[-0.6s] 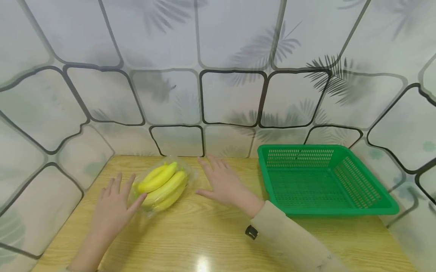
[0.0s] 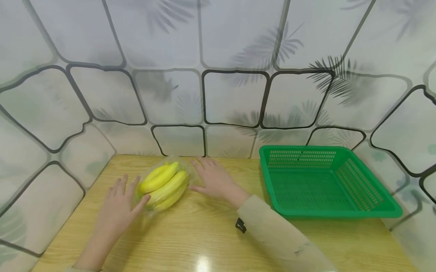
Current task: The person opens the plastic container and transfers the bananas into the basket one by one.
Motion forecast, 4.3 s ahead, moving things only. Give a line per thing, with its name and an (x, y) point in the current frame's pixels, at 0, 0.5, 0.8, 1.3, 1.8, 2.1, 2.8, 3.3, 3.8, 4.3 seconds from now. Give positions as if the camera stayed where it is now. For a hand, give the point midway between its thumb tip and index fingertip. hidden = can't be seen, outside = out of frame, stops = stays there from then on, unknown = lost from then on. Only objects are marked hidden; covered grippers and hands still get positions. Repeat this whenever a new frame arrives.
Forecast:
clear plastic container of bananas: (165, 186) (165, 186) (165, 186) (166, 185) (170, 185) (175, 184) (187, 183) (194, 184) (200, 185) (207, 189)
left hand: (145, 186) (149, 188) (150, 188) (150, 188) (156, 185) (159, 183) (172, 181) (179, 181) (186, 183) (193, 186)
right hand: (190, 173) (186, 175) (185, 177) (186, 177) (192, 178) (196, 178) (208, 181) (216, 186) (223, 192) (230, 200)

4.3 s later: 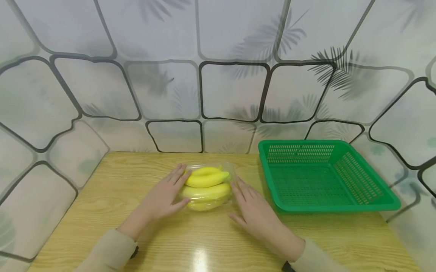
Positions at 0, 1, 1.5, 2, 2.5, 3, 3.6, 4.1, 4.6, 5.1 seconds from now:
clear plastic container of bananas: (206, 187) (218, 195) (221, 199) stops
left hand: (191, 184) (202, 190) (205, 194) (206, 195) (206, 196) (215, 203) (232, 210) (245, 214) (254, 213) (255, 213)
right hand: (230, 198) (242, 211) (246, 216) (247, 216) (250, 217) (257, 215) stops

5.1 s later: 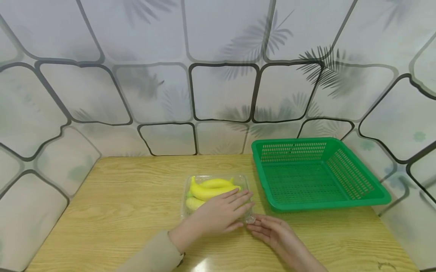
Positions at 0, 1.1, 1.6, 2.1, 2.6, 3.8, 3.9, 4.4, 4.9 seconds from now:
left hand: (249, 213) (252, 211) (252, 211) (252, 211) (252, 212) (251, 213) (250, 213) (241, 213) (229, 210)
right hand: (255, 216) (251, 218) (251, 218) (251, 219) (251, 219) (252, 220) (252, 220) (248, 229) (237, 233)

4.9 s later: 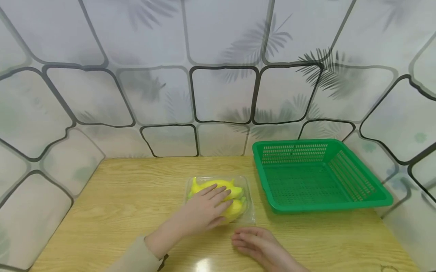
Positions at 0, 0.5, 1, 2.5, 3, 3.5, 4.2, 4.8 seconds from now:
left hand: (229, 211) (211, 204) (196, 204) (190, 214) stops
right hand: (237, 233) (220, 233) (208, 233) (194, 229) (192, 227) (188, 226) stops

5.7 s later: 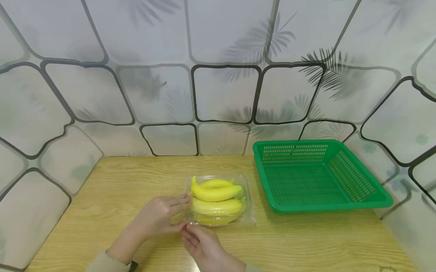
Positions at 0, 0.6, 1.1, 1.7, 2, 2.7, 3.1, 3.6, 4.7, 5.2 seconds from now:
left hand: (190, 213) (189, 213) (189, 213) (189, 212) (186, 208) (186, 188) (185, 174) (187, 158) (187, 151) (185, 158)

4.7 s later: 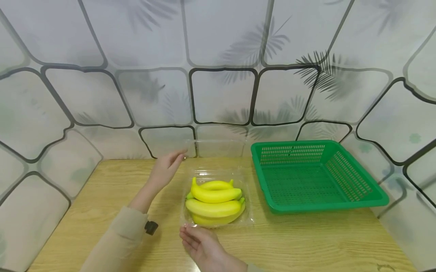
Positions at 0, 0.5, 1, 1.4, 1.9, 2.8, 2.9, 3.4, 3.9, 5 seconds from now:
left hand: (186, 153) (184, 160) (183, 164) (184, 170) (189, 183) (190, 198) (190, 199) (190, 203) stops
right hand: (185, 227) (184, 227) (184, 227) (185, 228) (186, 228) (185, 228) (185, 228) (185, 230) (184, 234) (199, 202)

